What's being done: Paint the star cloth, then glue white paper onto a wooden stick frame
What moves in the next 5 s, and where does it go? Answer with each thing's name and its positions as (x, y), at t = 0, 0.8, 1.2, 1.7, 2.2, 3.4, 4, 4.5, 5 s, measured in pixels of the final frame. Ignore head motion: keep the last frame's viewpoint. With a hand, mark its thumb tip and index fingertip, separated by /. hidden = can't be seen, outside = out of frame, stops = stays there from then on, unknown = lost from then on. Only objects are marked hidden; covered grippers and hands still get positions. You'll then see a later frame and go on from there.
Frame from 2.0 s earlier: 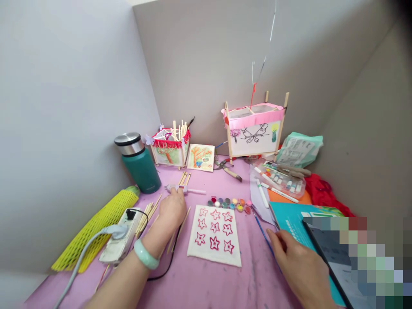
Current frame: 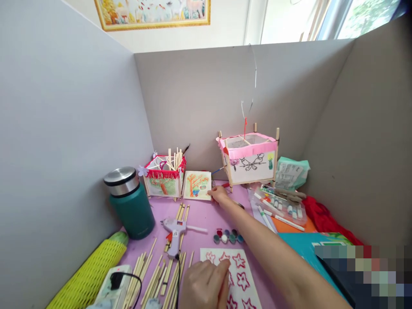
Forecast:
white cloth panel with red stars: (232, 281) (232, 281) (232, 281) (232, 281) (230, 292) (194, 234) (177, 225) (208, 193) (218, 187)
panel with orange tree drawing: (200, 181) (211, 161) (206, 178) (207, 187) (207, 187) (208, 186) (217, 173) (232, 165) (212, 192)
left hand: (223, 273)/(230, 263) (229, 284)/(235, 273) (228, 283)/(234, 271) (209, 263)/(215, 253) (198, 258)/(199, 255) (176, 245)/(172, 236) (163, 239)/(160, 232) (198, 181)/(198, 181) (184, 187)/(182, 183)

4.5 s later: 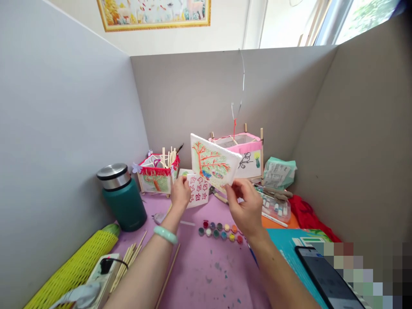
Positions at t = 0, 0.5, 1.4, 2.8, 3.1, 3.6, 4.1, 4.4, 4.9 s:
white cloth panel with red stars: (198, 190) (209, 185) stops
panel with orange tree drawing: (213, 163) (199, 189) (190, 181) stops
strip of small paint pots: (221, 231) (221, 231) (221, 231) (221, 231) (221, 231) (221, 231) (221, 225) (220, 219) (219, 220)
left hand: (188, 178)/(188, 178) (173, 183)/(172, 180) (186, 241)/(194, 232) (192, 242)/(194, 245) (195, 243)/(189, 260) (199, 242)/(196, 252) (204, 222)/(209, 220) (205, 217)/(209, 212) (231, 283)/(232, 285)
right hand: (229, 186)/(229, 187) (211, 200)/(210, 202) (199, 189)/(198, 190) (216, 214)/(212, 215) (263, 218)/(255, 218) (247, 240)/(244, 238) (237, 228)/(232, 227) (236, 219)/(232, 217) (262, 307)/outside

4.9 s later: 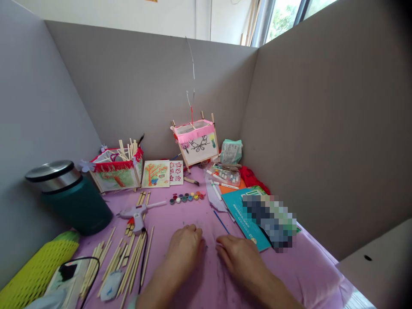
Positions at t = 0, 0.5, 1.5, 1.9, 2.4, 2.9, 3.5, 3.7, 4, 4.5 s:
blue paintbrush: (222, 223) (225, 227) (195, 211) (195, 210) (188, 213) (183, 223) (179, 228) stops
left hand: (198, 237)/(200, 240) (201, 244)/(201, 245) (188, 223)/(190, 217) (187, 223)/(187, 218) (190, 223)/(191, 220) (185, 217)/(185, 213) (172, 211)/(176, 210) (172, 211)/(175, 209) (174, 212)/(176, 209) (174, 213)/(179, 210)
right hand: (220, 243)/(218, 247) (236, 245)/(236, 245) (195, 224)/(191, 224) (196, 221)/(194, 223) (192, 232)/(190, 234) (189, 240)/(192, 246) (188, 242)/(191, 249) (188, 242)/(193, 251) stops

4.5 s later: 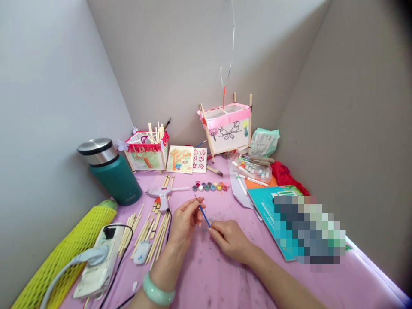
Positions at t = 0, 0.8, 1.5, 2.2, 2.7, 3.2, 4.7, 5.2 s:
blue paintbrush: (205, 215) (205, 214) (205, 215) (205, 215) (205, 215) (205, 215) (207, 211) (226, 205)
left hand: (200, 201)/(204, 199) (202, 201)/(204, 196) (202, 200)/(205, 200) (200, 200)/(204, 201) (202, 203)/(203, 202) (200, 201)/(203, 201) (201, 202)/(202, 200) (176, 208)/(182, 206)
right hand: (210, 231)/(217, 241) (210, 230)/(217, 239) (211, 229)/(213, 242) (210, 229)/(214, 242) (212, 230)/(214, 243) (211, 229)/(212, 241) (216, 222)/(213, 228) (235, 219)/(234, 221)

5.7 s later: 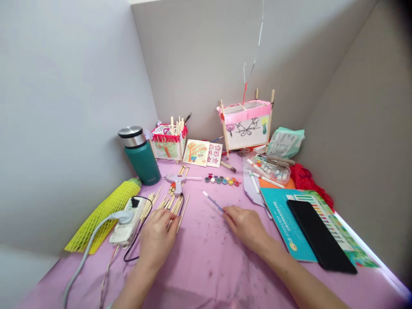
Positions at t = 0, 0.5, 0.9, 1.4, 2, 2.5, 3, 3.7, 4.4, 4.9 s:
blue paintbrush: (216, 203) (247, 193) (273, 185) (231, 194) (207, 192) (209, 190) (213, 190) (251, 179) (254, 187) (254, 187)
strip of small paint pots: (222, 180) (222, 180) (222, 180) (222, 180) (219, 179) (218, 172) (221, 174) stops
left hand: (178, 218)/(179, 219) (172, 215)/(177, 208) (206, 225)/(206, 211) (238, 209)/(238, 205) (210, 190)/(210, 197) (215, 193)/(213, 200) (215, 193)/(213, 195) (219, 204)/(222, 208) (178, 210)/(178, 211) (168, 213)/(168, 215)
right hand: (227, 215)/(224, 216) (253, 205)/(248, 201) (273, 200)/(271, 195) (240, 210)/(234, 208) (227, 181)/(229, 177) (225, 175)/(223, 172) (222, 205)/(219, 209) (251, 192)/(251, 193) (226, 218)/(221, 217) (225, 218)/(221, 218)

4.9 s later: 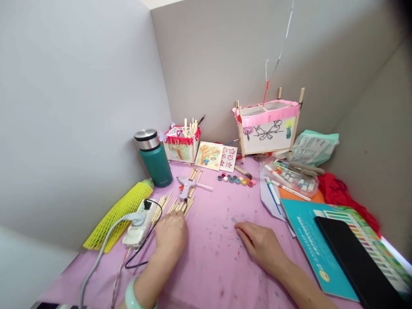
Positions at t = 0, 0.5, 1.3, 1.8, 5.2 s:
bunch of wooden sticks: (180, 206) (181, 206) (186, 206) (184, 204) (237, 255)
left hand: (179, 219)/(179, 221) (181, 216)/(180, 218) (187, 216)/(182, 216) (185, 220)/(186, 217) (249, 273)/(249, 273)
right hand: (240, 230)/(235, 230) (241, 231)/(235, 230) (241, 231)/(235, 230) (241, 230)/(235, 231) (236, 299)/(231, 299)

